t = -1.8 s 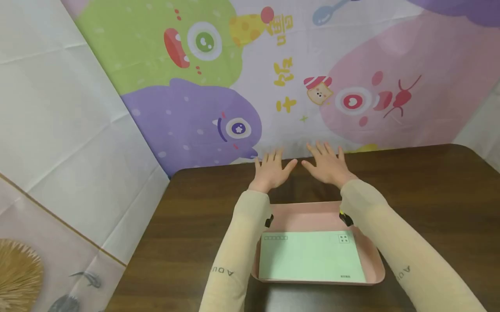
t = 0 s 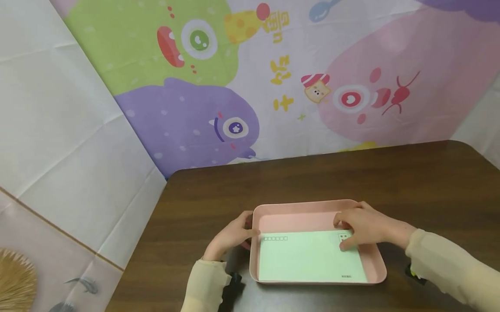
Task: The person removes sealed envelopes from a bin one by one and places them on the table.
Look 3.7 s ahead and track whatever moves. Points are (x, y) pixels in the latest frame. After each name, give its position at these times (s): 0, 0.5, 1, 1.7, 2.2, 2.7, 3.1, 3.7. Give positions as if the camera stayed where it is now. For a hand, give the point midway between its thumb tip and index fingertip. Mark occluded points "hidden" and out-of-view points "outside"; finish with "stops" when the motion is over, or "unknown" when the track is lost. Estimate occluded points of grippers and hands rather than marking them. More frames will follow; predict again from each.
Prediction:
pale green envelope: (310, 256) (310, 256) (310, 252) (310, 244) (307, 236) (304, 230) (301, 225) (303, 213)
right hand: (330, 234) (335, 244) (335, 239) (337, 224) (333, 216) (332, 208) (333, 206) (337, 199)

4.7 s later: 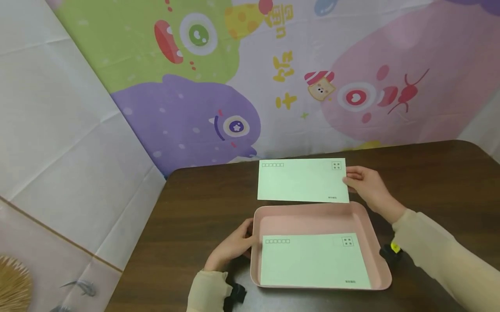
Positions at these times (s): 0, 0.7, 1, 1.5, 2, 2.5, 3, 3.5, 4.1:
pale green envelope: (302, 180) (306, 176) (307, 182) (306, 188) (306, 193) (307, 196) stops
right hand: (337, 171) (337, 168) (335, 170) (335, 179) (335, 186) stops

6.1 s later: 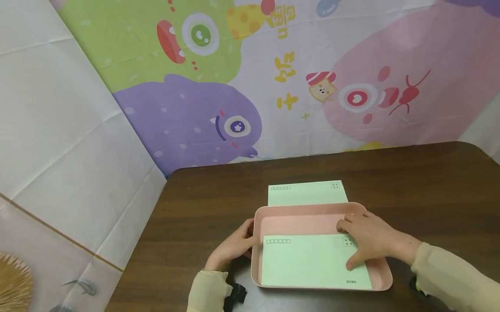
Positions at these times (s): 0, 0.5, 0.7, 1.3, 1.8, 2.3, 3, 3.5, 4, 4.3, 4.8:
pale green envelope: (314, 261) (314, 258) (314, 256) (314, 252) (313, 251) (312, 247) (309, 238) (308, 232) (306, 230) stops
right hand: (335, 246) (334, 242) (335, 242) (334, 238) (334, 235) (331, 221) (333, 215) (339, 211) (336, 212) stops

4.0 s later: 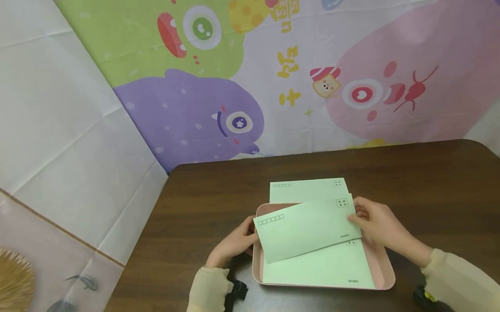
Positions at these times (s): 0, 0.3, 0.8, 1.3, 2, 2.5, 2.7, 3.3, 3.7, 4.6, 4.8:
pale green envelope: (308, 228) (306, 226) (304, 227) (301, 225) (300, 223) (303, 215) (302, 203) (306, 172) (309, 163) stops
right hand: (339, 210) (337, 210) (338, 211) (339, 211) (337, 210) (341, 201) (342, 194) (342, 173) (342, 163) (337, 161) (337, 162)

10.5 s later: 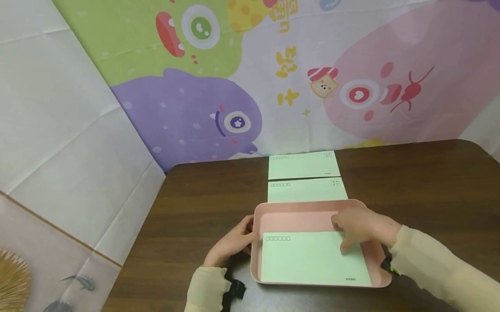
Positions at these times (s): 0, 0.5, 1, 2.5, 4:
pale green envelope: (314, 257) (314, 258) (314, 258) (314, 254) (314, 242)
right hand: (332, 239) (336, 243) (336, 243) (335, 237) (336, 211)

